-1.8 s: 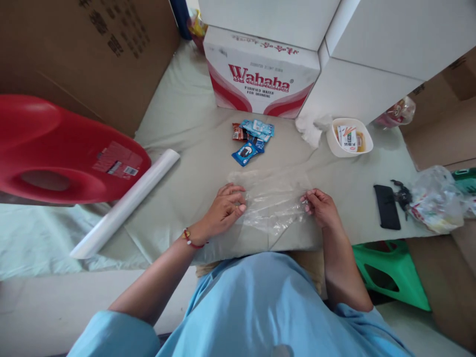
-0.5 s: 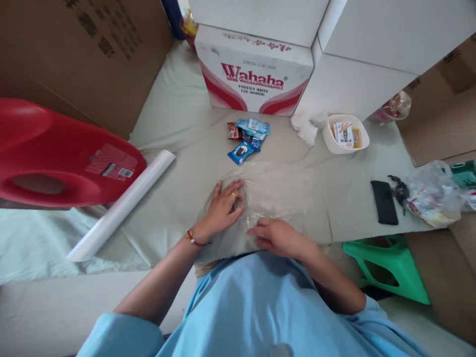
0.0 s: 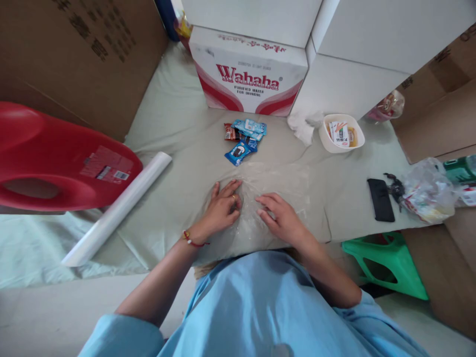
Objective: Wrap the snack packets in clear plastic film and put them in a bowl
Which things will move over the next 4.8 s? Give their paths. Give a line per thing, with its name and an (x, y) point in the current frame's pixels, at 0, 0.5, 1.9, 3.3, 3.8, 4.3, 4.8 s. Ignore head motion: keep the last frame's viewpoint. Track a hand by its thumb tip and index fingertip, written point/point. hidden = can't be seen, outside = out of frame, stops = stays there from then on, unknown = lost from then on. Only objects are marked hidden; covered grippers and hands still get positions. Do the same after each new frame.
clear plastic film sheet: (272, 201) (267, 199) (261, 206) stops
dark blue snack packet: (251, 145) (251, 145) (251, 145) (251, 145) (258, 144) (287, 166) (263, 197)
left hand: (235, 212)/(239, 210) (209, 200)/(210, 199) (248, 196)/(242, 174) (241, 233)/(235, 196) (240, 235)/(235, 196) (232, 238)/(236, 196) unknown
right hand: (258, 211)/(252, 202) (229, 240)/(221, 224) (244, 259)/(235, 252) (261, 184)/(257, 185) (255, 147)/(263, 153) (299, 172)/(303, 174) (266, 204)/(262, 190)

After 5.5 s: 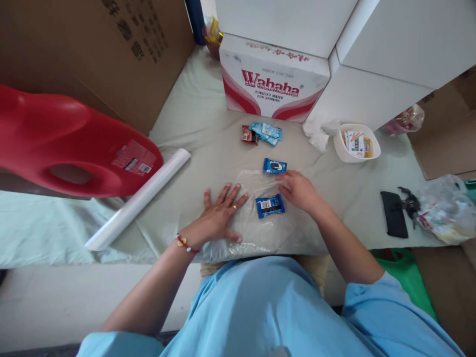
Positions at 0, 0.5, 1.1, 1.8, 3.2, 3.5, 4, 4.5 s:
clear plastic film sheet: (273, 214) (273, 214) (273, 214) (273, 214) (273, 214) (272, 208) (270, 198) (272, 197)
dark blue snack packet: (275, 167) (287, 157) (275, 208) (282, 207) (270, 203) stops
left hand: (239, 238)/(247, 195) (239, 239)/(248, 195) (239, 239)/(247, 195) (238, 238)/(246, 196) (226, 233)/(238, 215) (235, 247)/(240, 249) (235, 194)/(232, 200) (217, 188)/(216, 184)
right hand: (277, 186)/(272, 181) (293, 157)/(293, 157) (279, 201)/(281, 202) (289, 217)/(276, 203) (302, 241)/(298, 233) (306, 237)/(300, 239) (302, 190)/(299, 193) (272, 204)/(264, 201)

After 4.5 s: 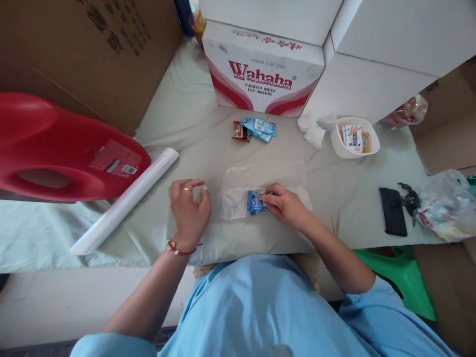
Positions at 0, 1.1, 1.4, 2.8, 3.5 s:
clear plastic film sheet: (264, 196) (258, 193) (263, 198) (267, 198) (254, 195)
left hand: (205, 188)/(204, 184) (263, 207)/(267, 203) (258, 209)/(262, 212) (264, 219)/(269, 201) (259, 218)/(265, 201)
right hand: (265, 203)/(257, 201) (266, 187)/(259, 187) (268, 210)/(254, 203) (284, 200)/(285, 187) (256, 179)/(253, 181)

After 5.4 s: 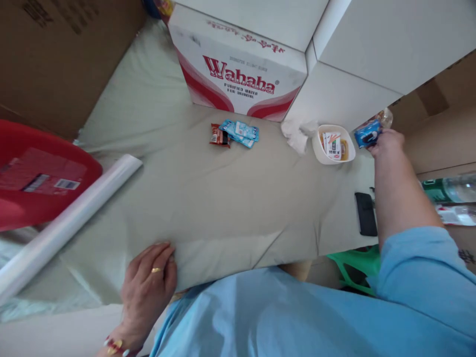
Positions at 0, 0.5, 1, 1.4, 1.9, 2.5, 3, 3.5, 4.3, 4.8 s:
clear plastic film sheet: (367, 134) (348, 136) (331, 139) (330, 136) (325, 137) (330, 139) stops
dark blue snack packet: (367, 134) (348, 136) (331, 139) (330, 136) (324, 137) (330, 139) stops
clear plastic film sheet: (296, 139) (296, 139) (296, 139) (296, 139) (296, 139) (291, 149) (274, 206) (277, 208) (273, 195) (272, 192)
left hand: (172, 258)/(176, 248) (171, 257)/(176, 248) (172, 258)/(177, 247) (172, 257)/(176, 249) (172, 258)/(178, 247) (174, 256)/(178, 251) (274, 213)/(263, 202) (248, 199)/(247, 196) (240, 188)/(238, 199) (265, 208)/(258, 209)

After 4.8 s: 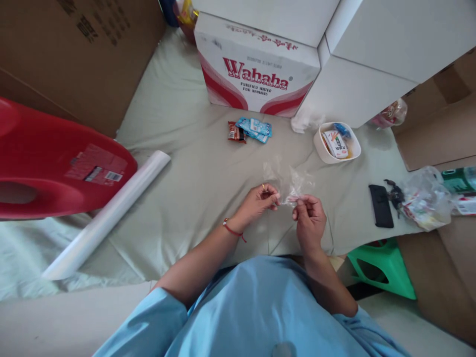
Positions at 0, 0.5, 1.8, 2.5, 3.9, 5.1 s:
clear plastic film sheet: (289, 181) (281, 174) (262, 185) (272, 189) (285, 186) (284, 183)
left hand: (284, 196)/(275, 198) (255, 170)/(247, 174) (225, 193)/(213, 190) (232, 196)/(237, 199) (239, 204)/(243, 208) (246, 187)/(249, 197)
right hand: (299, 200)/(299, 200) (296, 202)/(299, 202) (304, 202)/(306, 196) (322, 202)/(318, 203) (279, 203)/(277, 201) (280, 199)/(274, 200)

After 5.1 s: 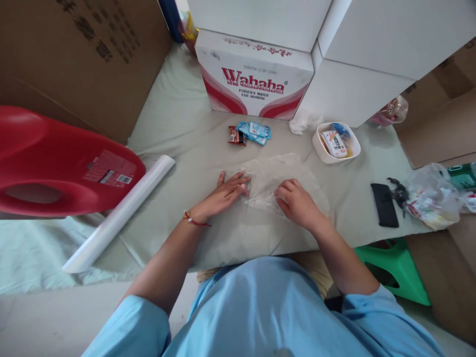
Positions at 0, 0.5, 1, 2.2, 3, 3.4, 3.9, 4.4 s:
clear plastic film sheet: (283, 183) (281, 183) (279, 199) (265, 203) (266, 210) stops
light blue snack packets: (254, 132) (254, 132) (254, 132) (254, 132) (264, 157) (249, 194) (253, 193) (261, 200)
left hand: (245, 187)/(249, 197) (246, 187)/(248, 198) (242, 188)/(242, 190) (243, 200)/(239, 180) (243, 200)/(236, 177) (243, 201)/(240, 181) (246, 202)/(244, 182) (242, 199)/(241, 181)
right hand: (279, 199)/(273, 200) (278, 200)/(277, 204) (240, 243)/(238, 244) (287, 177)/(284, 170) (269, 151)/(266, 153) (251, 201)/(243, 185) (260, 199)/(250, 192) (266, 206)/(258, 203)

